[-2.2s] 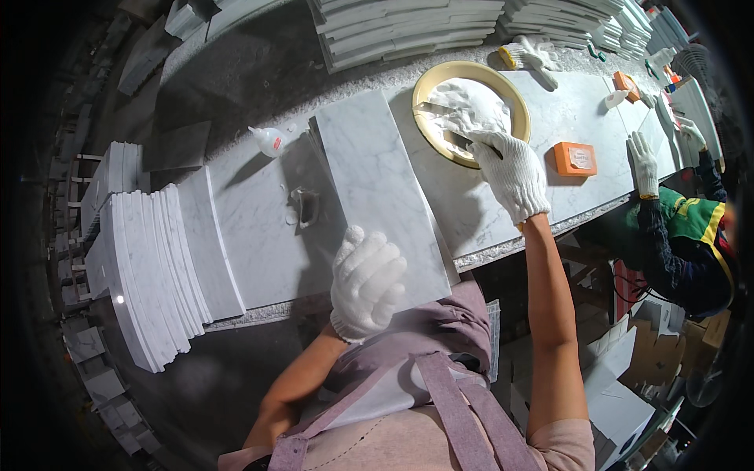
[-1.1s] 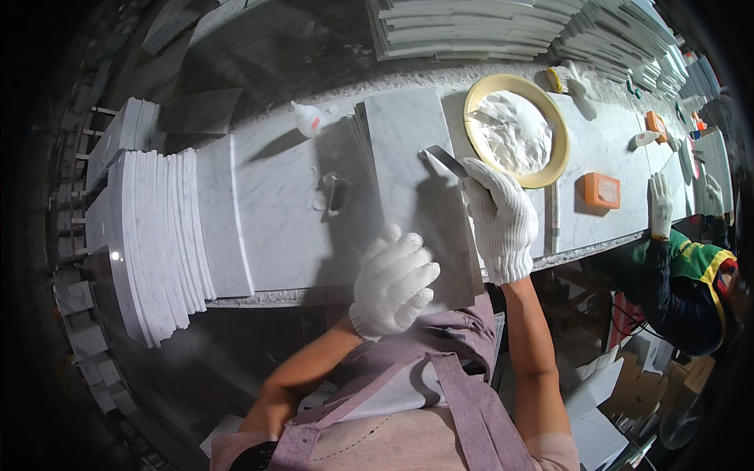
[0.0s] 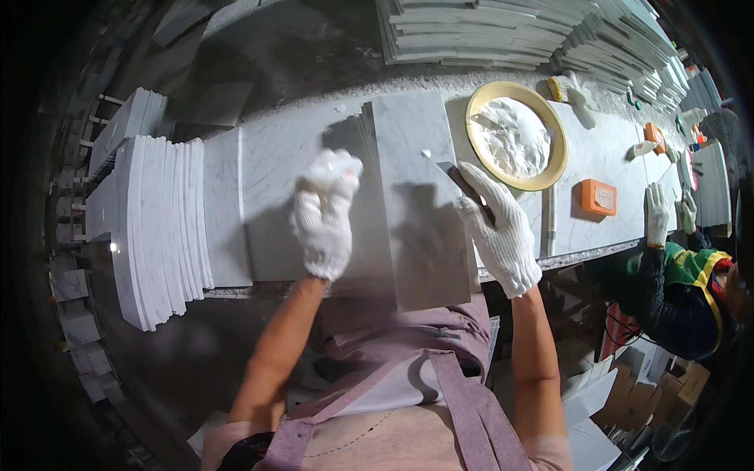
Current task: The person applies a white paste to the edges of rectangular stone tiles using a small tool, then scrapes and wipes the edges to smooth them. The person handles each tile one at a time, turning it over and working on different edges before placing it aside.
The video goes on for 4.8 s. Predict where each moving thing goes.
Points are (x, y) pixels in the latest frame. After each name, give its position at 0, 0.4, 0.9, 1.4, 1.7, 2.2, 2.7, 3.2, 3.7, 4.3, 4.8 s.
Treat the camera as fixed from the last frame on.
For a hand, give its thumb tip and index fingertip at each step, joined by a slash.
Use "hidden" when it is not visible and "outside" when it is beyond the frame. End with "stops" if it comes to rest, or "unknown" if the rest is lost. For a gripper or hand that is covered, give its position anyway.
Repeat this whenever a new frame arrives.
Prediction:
flat metal scraper blade: (457, 179) (443, 170) (431, 158) (432, 149) (437, 172) (437, 171) (512, 183) (491, 147) (488, 150) (426, 145) (417, 143)
small translucent glue bottle: (331, 175) (355, 202) stops
left hand: (343, 174)/(332, 160) (373, 209)/(360, 191) (377, 210)/(370, 196) (375, 211)/(360, 191) (374, 209)/(363, 193) (372, 208)/(356, 189) stops
right hand: (463, 201)/(464, 162) (453, 194)/(447, 164) (445, 186)/(442, 157) (448, 184)/(442, 156) (454, 208)/(448, 179) (456, 205)/(447, 174) (519, 205)/(525, 181) (506, 160)/(503, 147) (499, 166)/(495, 148) (444, 158)/(439, 134) (435, 171)/(429, 146)

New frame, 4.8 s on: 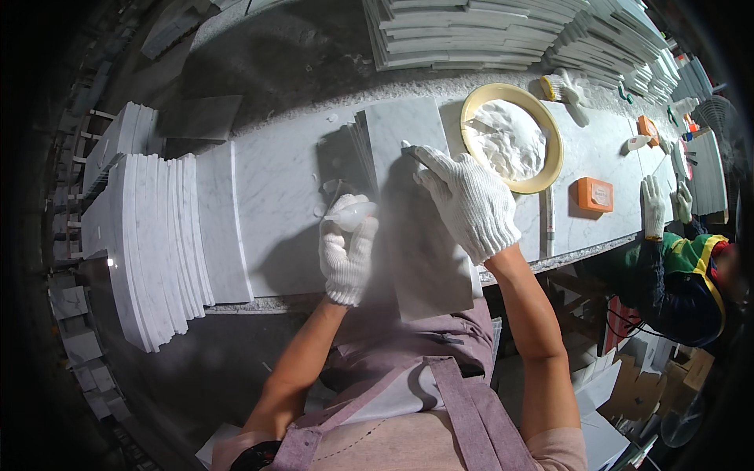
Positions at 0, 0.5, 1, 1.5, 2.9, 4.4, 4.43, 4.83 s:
flat metal scraper blade: (412, 151) (412, 144) (414, 147) (440, 167) (418, 234) stops
small translucent glue bottle: (351, 213) (350, 215) (350, 213) (348, 211) (373, 166) (387, 162) stops
left hand: (372, 221)/(354, 201) (369, 220)/(351, 200) (365, 218)/(349, 197) (364, 216)/(349, 198) (354, 181)/(364, 150) (363, 168)/(379, 146) stops
right hand: (431, 178)/(425, 154) (426, 175)/(424, 152) (424, 169)/(428, 162) (446, 199)/(439, 166) (428, 273)/(431, 236) stops

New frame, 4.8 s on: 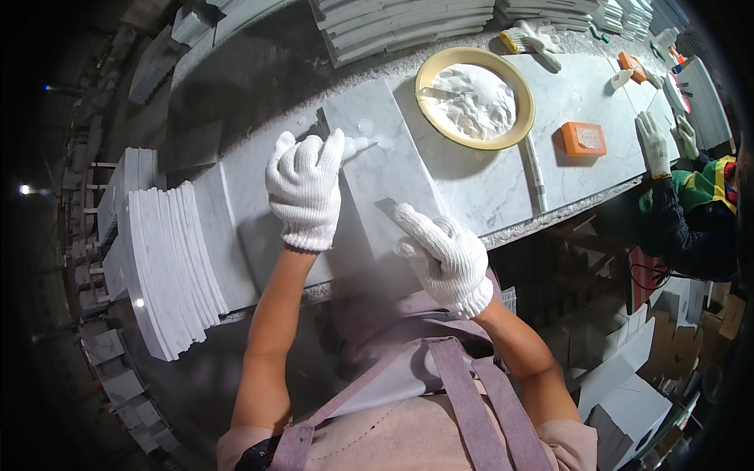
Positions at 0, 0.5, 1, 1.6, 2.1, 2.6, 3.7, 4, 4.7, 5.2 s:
flat metal scraper blade: (389, 208) (388, 208) (390, 207) (390, 209) (389, 209) (389, 208) (501, 133) (483, 128) (466, 123) (463, 121)
small translucent glue bottle: (351, 147) (353, 147) (341, 148) (336, 139) (334, 138) (335, 138) (305, 184) (309, 184) stops
left hand: (329, 156)/(336, 133) (329, 157)/(338, 135) (326, 164)/(327, 134) (320, 160)/(321, 128) (319, 160)/(320, 126) (318, 157)/(321, 126) (318, 185)/(294, 179) (322, 184)/(298, 176) stops
right hand: (405, 249)/(399, 210) (405, 249)/(400, 210) (404, 248)/(401, 210) (405, 249)/(401, 210) (405, 248)/(401, 211) (404, 249)/(402, 209) (520, 150)/(516, 130) (500, 134)/(500, 122) (485, 129)/(481, 121) (478, 124)/(475, 118)

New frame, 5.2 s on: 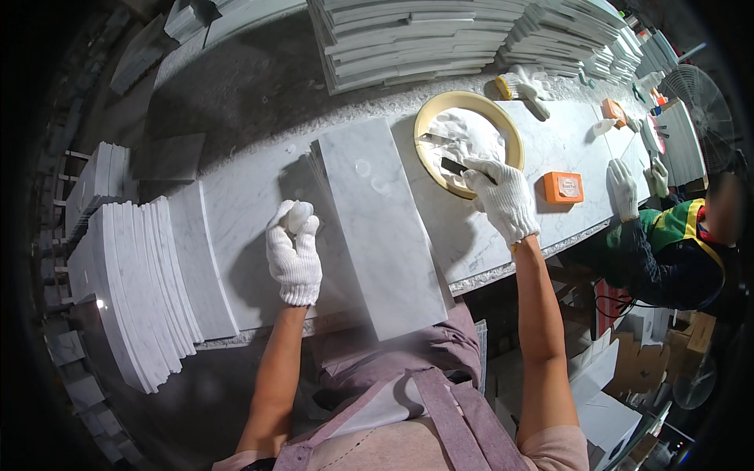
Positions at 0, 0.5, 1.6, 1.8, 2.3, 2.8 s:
flat metal scraper blade: (455, 167) (457, 165) (366, 146) (394, 128) (383, 150) (362, 152)
right hand: (469, 173)/(466, 164) (474, 174)/(470, 163) (388, 153)/(385, 136) (413, 152)/(412, 144) (407, 168)/(398, 145) (380, 164)/(369, 143)

